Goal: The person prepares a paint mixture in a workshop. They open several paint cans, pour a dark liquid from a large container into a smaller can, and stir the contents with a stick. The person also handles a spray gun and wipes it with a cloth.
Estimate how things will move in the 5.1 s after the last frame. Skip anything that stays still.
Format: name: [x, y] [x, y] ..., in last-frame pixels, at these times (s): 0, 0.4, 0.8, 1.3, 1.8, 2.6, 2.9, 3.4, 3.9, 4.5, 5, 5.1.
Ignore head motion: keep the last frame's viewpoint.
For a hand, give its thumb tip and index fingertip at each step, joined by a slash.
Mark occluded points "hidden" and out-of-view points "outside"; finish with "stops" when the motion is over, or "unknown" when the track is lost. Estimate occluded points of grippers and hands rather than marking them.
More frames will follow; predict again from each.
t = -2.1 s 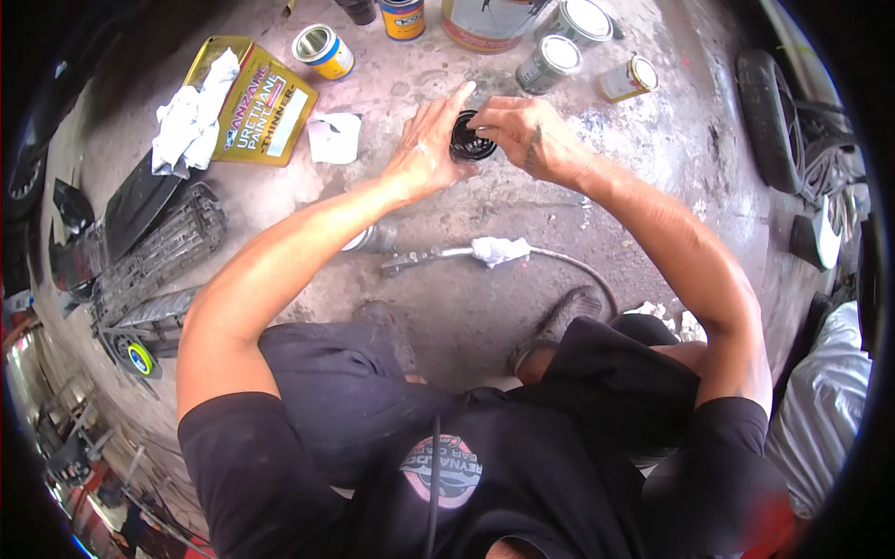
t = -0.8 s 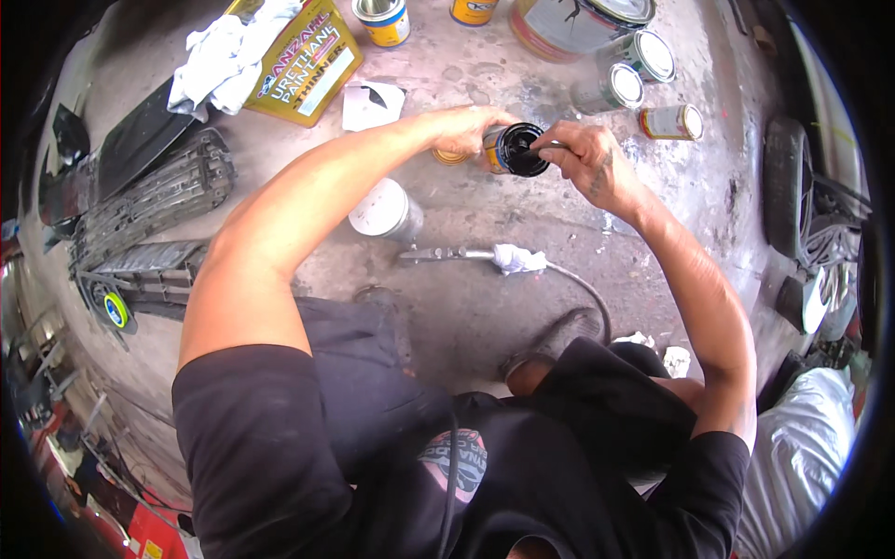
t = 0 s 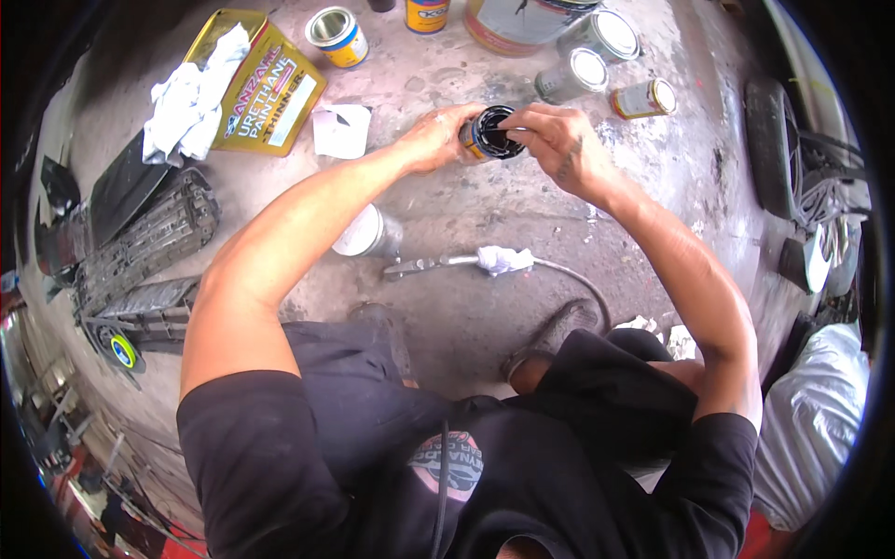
thin stirring stick: [505, 130] [516, 122] [518, 117] [510, 123] [516, 135] [519, 136] [514, 128] [511, 139] [514, 129] stops
small open yellow-and-blue can with silver interior: [337, 36] [337, 36] [337, 36] [337, 36] [337, 36] [337, 36] [337, 36] [337, 36] [354, 28] [385, 51] [381, 45] [375, 44]
left hand: [482, 162]/[494, 121] [483, 163]/[492, 118] [484, 165]/[491, 120] [484, 165]/[490, 119] [485, 168]/[490, 122] [485, 170]/[492, 124] [486, 169]/[493, 124] [451, 137]/[469, 95] [358, 54]/[347, 6] [383, 81]/[389, 26] [392, 67]/[372, 20] [386, 62]/[362, 15]

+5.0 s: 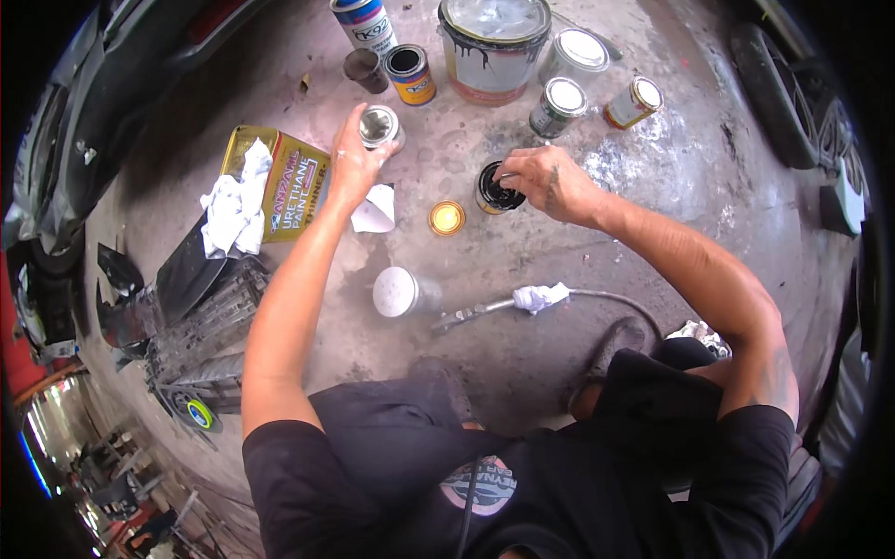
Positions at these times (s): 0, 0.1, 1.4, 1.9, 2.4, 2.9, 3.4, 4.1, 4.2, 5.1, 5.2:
left hand: [396, 146]/[367, 107] [390, 142]/[357, 104] [494, 218]/[489, 166] [495, 220]/[490, 168] [495, 218]/[487, 166] [495, 219]/[489, 167] [494, 220]/[489, 165] [491, 218]/[485, 167] [487, 218]/[482, 172] stops

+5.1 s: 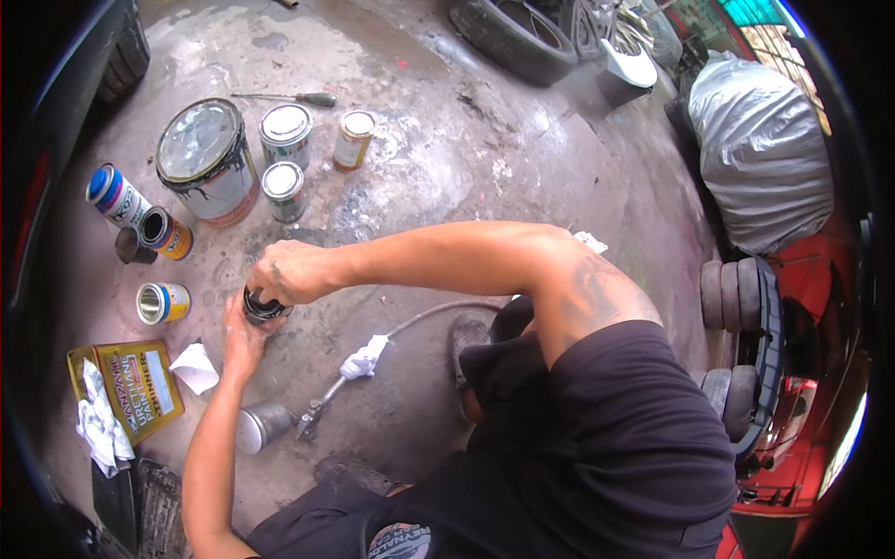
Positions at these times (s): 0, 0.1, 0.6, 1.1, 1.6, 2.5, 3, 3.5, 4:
thin stirring stick: [257, 293] [260, 286] [261, 276] [263, 280] [269, 283] [268, 273] [262, 274] [261, 283] [266, 285]
left hand: [279, 324]/[256, 288] [282, 323]/[258, 287] [285, 318]/[258, 280] [289, 317]/[261, 275] [289, 317]/[262, 275] [224, 308]/[211, 276] [175, 295]/[125, 293] [190, 300]/[153, 274] [191, 305]/[152, 268]
right hand: [272, 299]/[271, 291] [271, 289]/[270, 281] [275, 280]/[269, 275] [274, 283]/[268, 278] [277, 283]/[270, 278] [278, 278]/[273, 270] [274, 274]/[267, 269] [272, 284]/[266, 280] [281, 285]/[273, 280]

